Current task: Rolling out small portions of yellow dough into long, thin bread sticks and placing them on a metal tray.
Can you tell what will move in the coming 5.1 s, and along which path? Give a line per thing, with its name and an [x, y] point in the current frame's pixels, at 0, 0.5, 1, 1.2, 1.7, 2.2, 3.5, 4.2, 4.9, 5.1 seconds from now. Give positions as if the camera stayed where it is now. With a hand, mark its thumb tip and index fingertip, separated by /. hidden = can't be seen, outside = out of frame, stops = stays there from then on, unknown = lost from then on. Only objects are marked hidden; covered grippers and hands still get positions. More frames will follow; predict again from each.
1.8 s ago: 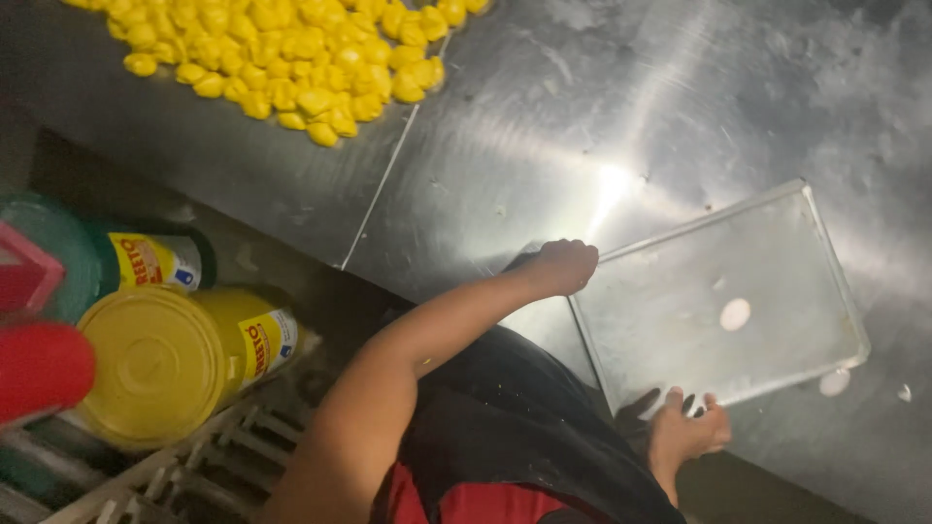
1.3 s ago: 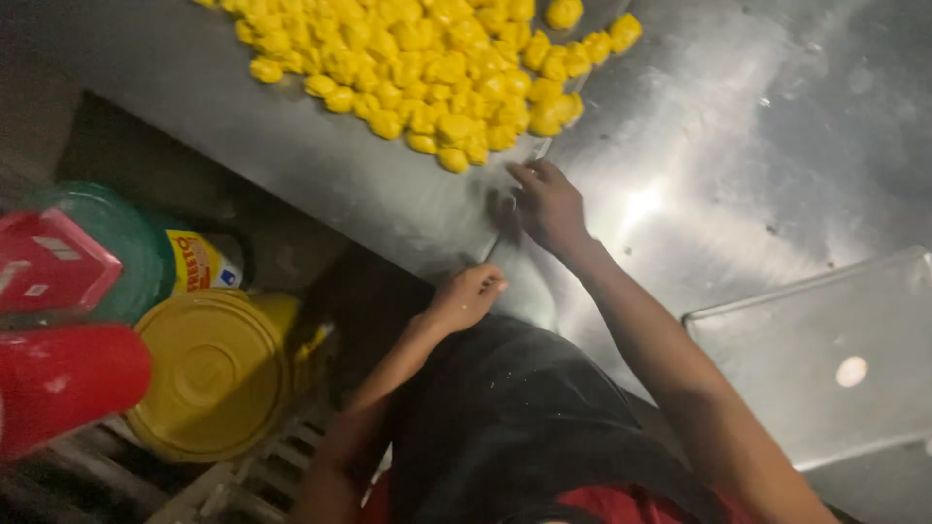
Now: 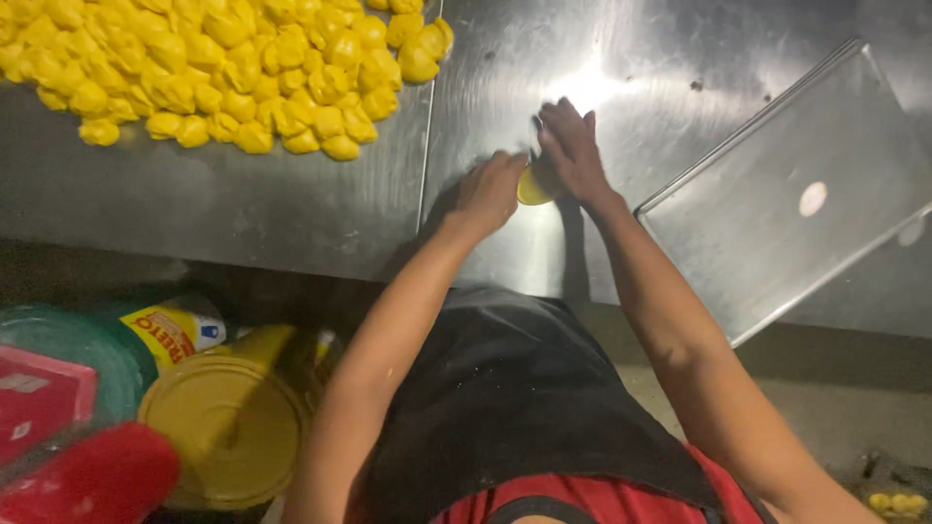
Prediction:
yellow dough piece: [534, 185] [528, 191] [539, 211] [553, 158] [531, 219] [536, 184] [629, 205] [893, 128] [885, 154] [885, 154]
left hand: [513, 177]/[525, 159] [534, 201]/[530, 187] [400, 238]/[389, 223] [378, 242]/[368, 233] [514, 274]/[513, 249] [558, 206]/[545, 130] [558, 153]/[590, 143] [876, 48]/[897, 47] [677, 178]/[669, 179] [676, 186]/[665, 184]
right hand: [542, 142]/[550, 108] [549, 199]/[541, 180] [480, 218]/[519, 168] [480, 108]/[529, 53] [514, 265]/[536, 208] [542, 161]/[575, 115] [713, 255]/[719, 246] outside [767, 319]/[736, 315] [755, 318]/[725, 320]

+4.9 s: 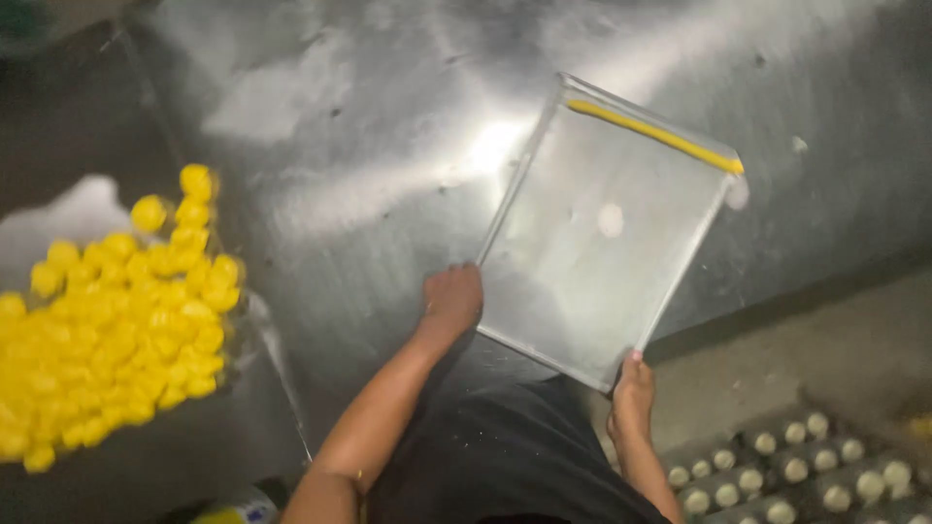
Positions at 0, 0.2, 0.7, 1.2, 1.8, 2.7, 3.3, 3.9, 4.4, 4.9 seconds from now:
yellow dough piece: [220, 295] [220, 295] [220, 295] [233, 315] [344, 314] [361, 318] [324, 287] [343, 350] [332, 305] [329, 288]
left hand: [468, 278]/[467, 278] [461, 293]/[457, 291] [288, 428]/[285, 421] [189, 512]/[191, 503] [349, 399]/[321, 344] [333, 349]/[324, 337] [226, 470]/[213, 467] [366, 406]/[351, 368] [335, 330]/[291, 276] [287, 280]/[243, 252]
right hand: [636, 354]/[614, 356] [616, 365]/[602, 368] [312, 360]/[300, 343] [201, 361]/[178, 359] [337, 369]/[320, 336] [358, 336]/[348, 315] [226, 294]/[252, 230] [304, 427]/[308, 366] [306, 313]/[300, 264] [301, 262]/[337, 201]

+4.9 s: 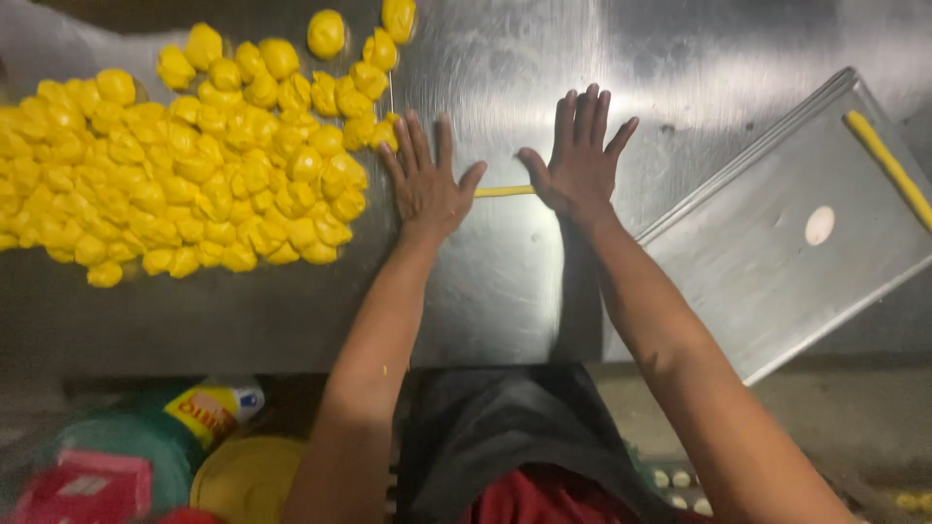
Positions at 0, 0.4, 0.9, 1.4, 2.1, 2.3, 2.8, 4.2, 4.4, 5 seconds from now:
yellow dough piece: [504, 191] [498, 234] [579, 243] [878, 190] [889, 179] [883, 170] stops
yellow dough piece: [387, 134] [387, 134] [387, 134] [387, 134] [387, 134] [387, 134] [387, 134] [514, 221] [515, 222] [519, 226]
left hand: [478, 165]/[442, 117] [453, 276]/[426, 236] [465, 225]/[492, 210] [839, 123]/[859, 120] [888, 138]/[905, 97] [851, 177]/[862, 120] [690, 196]/[669, 194] [318, 324]/[309, 313] [308, 304]/[299, 290] [506, 234]/[506, 224]
right hand: [518, 148]/[576, 94] [534, 237]/[571, 187] [677, 294]/[685, 281] outside [897, 274]/outside [895, 249]/outside [838, 352]/[869, 357] [513, 242]/[509, 223] [515, 163]/[536, 143] [527, 235]/[517, 212]

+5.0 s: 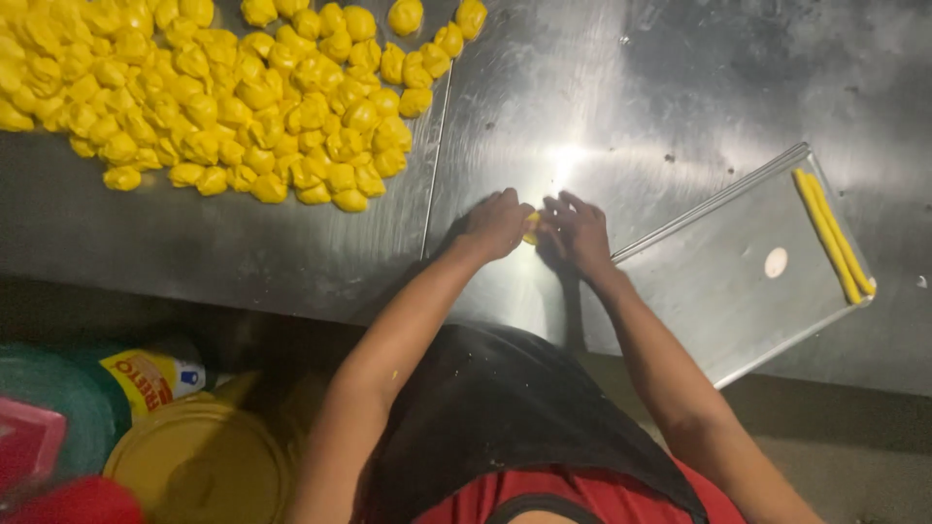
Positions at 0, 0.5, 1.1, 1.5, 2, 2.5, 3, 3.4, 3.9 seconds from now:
yellow dough piece: [533, 227] [530, 217] [532, 170] [521, 239] [530, 194] [531, 244] [514, 245] [538, 254] [778, 266]
left hand: [529, 223]/[530, 216] [517, 244]/[524, 217] [402, 290]/[391, 283] [493, 291]/[492, 281] [553, 219]/[529, 145] [518, 257]/[505, 212] [473, 266]/[462, 228] [464, 221]/[466, 215] [751, 195]/[763, 197]
right hand: [545, 230]/[541, 208] [531, 234]/[533, 211] [486, 136]/[517, 89] [505, 275]/[522, 233] [532, 162]/[562, 124] [525, 282]/[569, 247] [549, 287]/[568, 258] [617, 298]/[621, 289] [830, 323]/[843, 320]

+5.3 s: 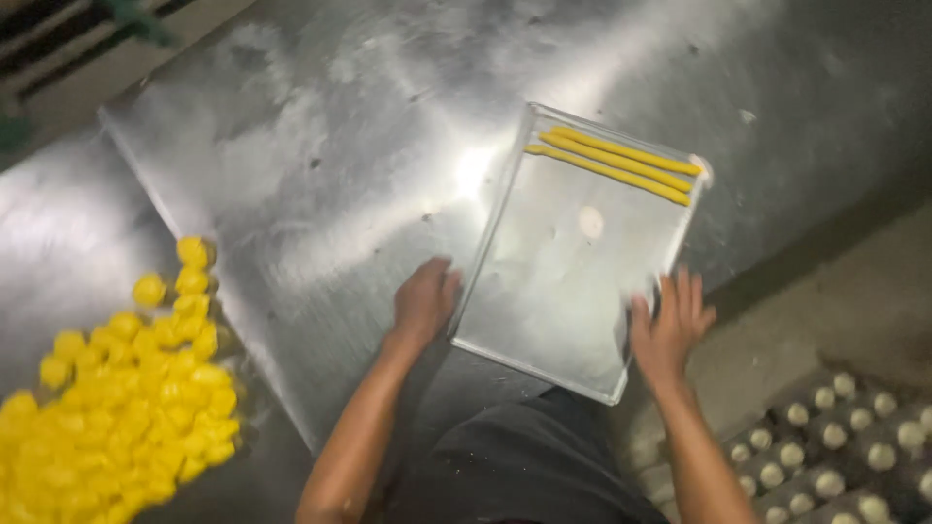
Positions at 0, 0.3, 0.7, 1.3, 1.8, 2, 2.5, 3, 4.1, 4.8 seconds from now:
yellow dough piece: [194, 252] [194, 252] [194, 252] [201, 251] [339, 355] [330, 359] [350, 360] [337, 359] [345, 394] [337, 357]
left hand: [454, 274]/[447, 261] [375, 397]/[372, 394] [282, 494]/[277, 483] outside [298, 446]/[289, 432] [343, 427]/[311, 383] [336, 377]/[327, 371] [322, 396]/[310, 386] [342, 459]/[333, 442] [355, 391]/[301, 355]
right hand: [636, 301]/[663, 277] [524, 328]/[530, 301] [267, 351]/[229, 335] [203, 284]/[176, 280] [345, 403]/[325, 389] [342, 396]/[323, 368] [340, 373]/[337, 364] [338, 390]/[325, 376] [330, 473]/[325, 419] [322, 373]/[305, 327]

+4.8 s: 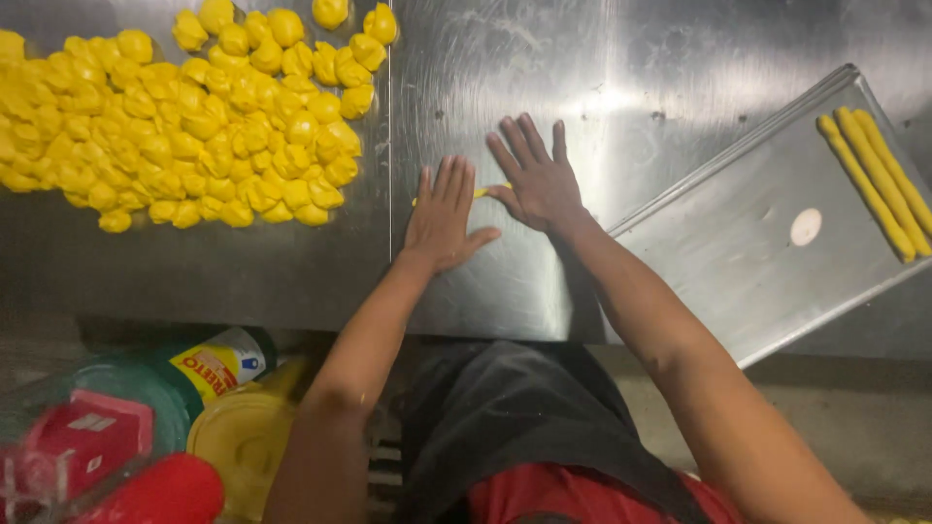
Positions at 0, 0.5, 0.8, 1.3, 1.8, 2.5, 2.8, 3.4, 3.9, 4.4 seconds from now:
yellow dough piece: [488, 191] [494, 174] [492, 169] [466, 247] [690, 226] [859, 189] stops
yellow dough piece: [357, 102] [357, 102] [357, 102] [357, 102] [357, 102] [357, 102] [357, 102] [357, 102] [406, 131] [467, 212]
left hand: [500, 233]/[468, 166] [468, 164]/[450, 124] [469, 156]/[429, 104] [401, 271]/[404, 247] [625, 190]/[631, 182] [820, 115]/[833, 116] [665, 152]/[669, 145] [364, 307]/[359, 299] [260, 323]/[257, 317] [441, 279]/[440, 237]
right hand: [488, 196]/[493, 140] [506, 136]/[546, 82] [503, 123]/[548, 71] [513, 273]/[519, 251] [768, 284]/[781, 273] [892, 268]/outside [810, 241]/[846, 227] [408, 178]/[390, 153] [371, 154]/[361, 145] [464, 262]/[466, 217]

